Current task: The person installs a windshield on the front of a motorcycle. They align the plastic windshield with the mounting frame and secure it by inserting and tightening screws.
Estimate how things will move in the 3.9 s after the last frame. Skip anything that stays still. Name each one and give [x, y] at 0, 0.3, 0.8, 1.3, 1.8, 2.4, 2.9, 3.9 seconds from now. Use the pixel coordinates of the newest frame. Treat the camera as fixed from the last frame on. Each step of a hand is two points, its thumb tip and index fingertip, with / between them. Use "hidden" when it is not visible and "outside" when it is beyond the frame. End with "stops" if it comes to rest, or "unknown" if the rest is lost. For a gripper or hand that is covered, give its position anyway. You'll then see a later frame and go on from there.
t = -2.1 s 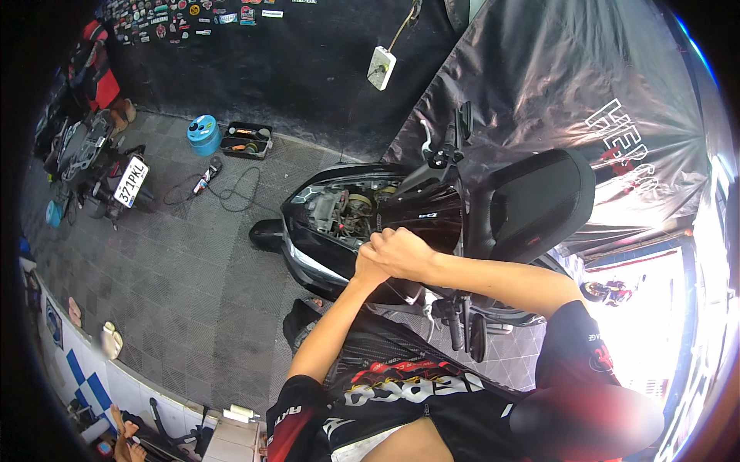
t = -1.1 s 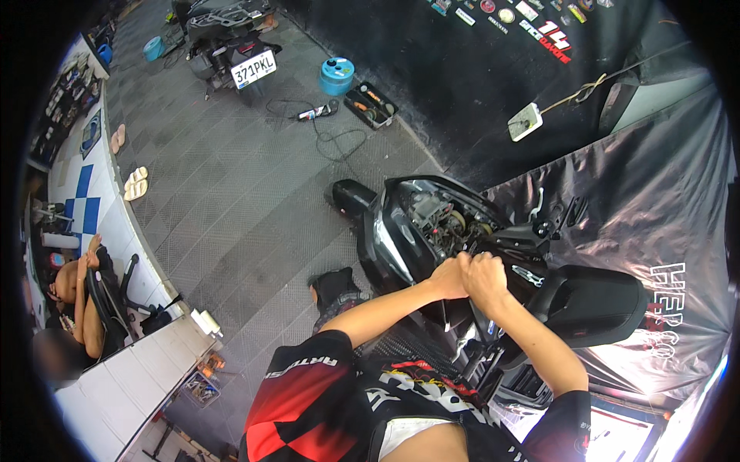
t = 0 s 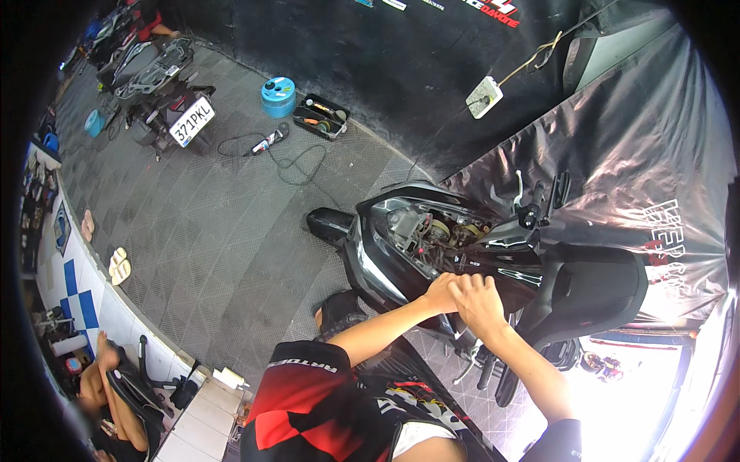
left hand: [473, 300]/[467, 292] [475, 299]/[467, 291] [475, 302]/[469, 295] [476, 294]/[469, 285] [473, 288]/[463, 286] stops
right hand: [466, 295]/[465, 282] [469, 300]/[469, 288] [462, 297]/[462, 286] [461, 292]/[459, 283] [489, 304]/[493, 299] [506, 296]/[506, 288] [494, 296]/[493, 288] [483, 299]/[478, 291]

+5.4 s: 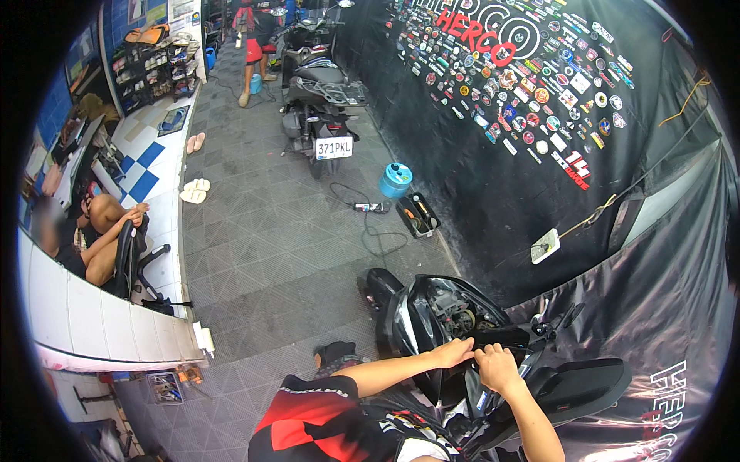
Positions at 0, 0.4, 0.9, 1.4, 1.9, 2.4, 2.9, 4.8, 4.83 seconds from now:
left hand: [475, 353]/[468, 348] [469, 342]/[468, 350] [475, 351]/[455, 350] [464, 363]/[456, 343] [470, 356]/[460, 340] [469, 355]/[457, 367] [467, 353]/[462, 359] [470, 344]/[461, 353] [469, 344]/[461, 353]

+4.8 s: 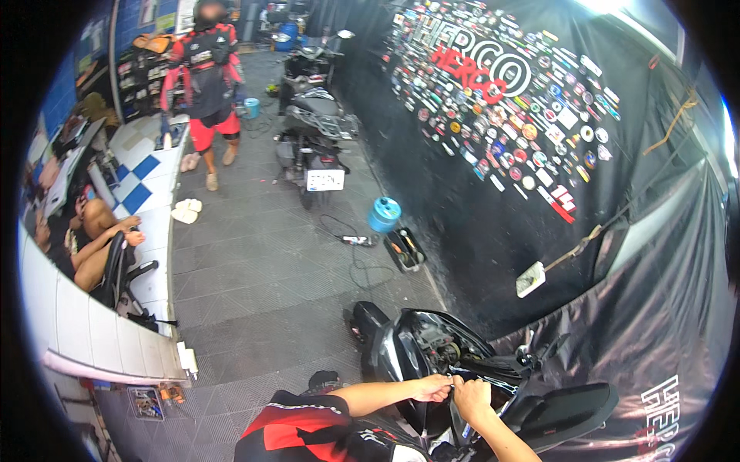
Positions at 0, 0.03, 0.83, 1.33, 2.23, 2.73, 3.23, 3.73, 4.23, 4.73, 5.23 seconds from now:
left hand: [457, 376]/[448, 384] [456, 376]/[447, 384] [456, 389]/[450, 394] [459, 386]/[449, 395] [463, 384]/[454, 393] [460, 383]/[453, 393] [459, 385]/[453, 393] [458, 384]/[448, 393] [456, 386]/[445, 395] [453, 398]/[448, 400] [447, 383]/[435, 388]

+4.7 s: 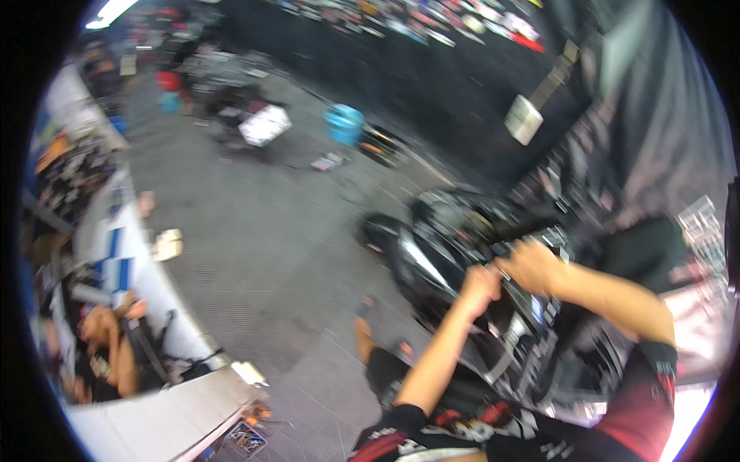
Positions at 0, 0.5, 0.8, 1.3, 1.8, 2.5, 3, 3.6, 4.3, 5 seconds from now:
dark tinted windshield: [532, 239] [524, 233] [528, 237] [532, 236] [527, 231] [530, 233] [524, 235] [525, 236] [529, 233] [517, 237]
left hand: [499, 277]/[495, 280] [485, 262]/[475, 274] [485, 265]/[476, 276] [485, 266]/[475, 278] [485, 263]/[476, 275] [492, 261]/[484, 276] [496, 265]/[489, 278] [493, 266]/[483, 282] stops
right hand: [515, 272]/[509, 264] [494, 269]/[490, 255] [493, 270]/[493, 262] [498, 274]/[493, 264] [499, 272]/[492, 258] [505, 267]/[496, 257] [508, 269]/[504, 259] [512, 268]/[508, 259] [508, 269]/[505, 260] [511, 265]/[512, 256]

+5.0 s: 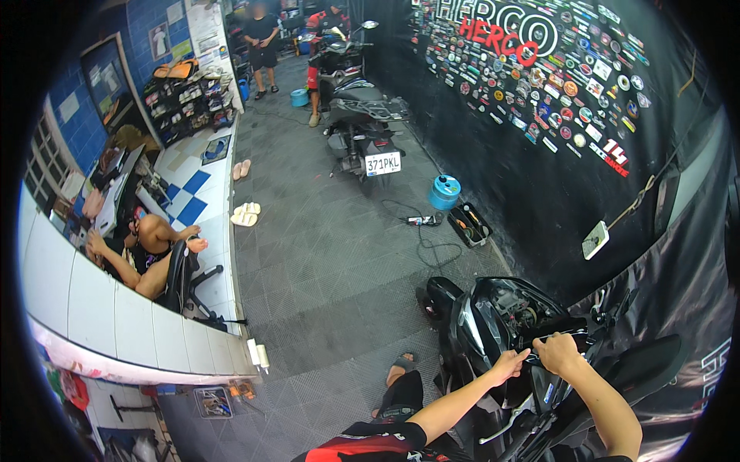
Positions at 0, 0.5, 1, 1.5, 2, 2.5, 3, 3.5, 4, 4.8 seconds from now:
chrome socket tool: hidden hidden hidden hidden hidden hidden [553, 335] [559, 358] [573, 353] [593, 345]
right hand: [544, 354]/[547, 347] [545, 354]/[544, 344] [545, 351]/[546, 343] [544, 350]/[545, 343] [547, 352]/[542, 341] [550, 357]/[548, 343] [544, 345]/[550, 341] [551, 355]/[560, 357] [553, 365]/[554, 361] [586, 337]/[595, 341]

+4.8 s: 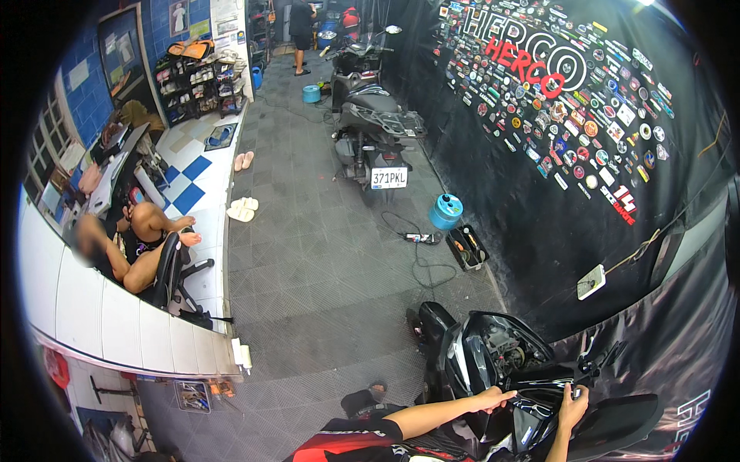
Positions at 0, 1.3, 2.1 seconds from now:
chrome socket tool: [576, 393] hidden [560, 407]
left hand: [517, 391]/[501, 405] [528, 406]/[529, 396] [532, 408]/[529, 400]

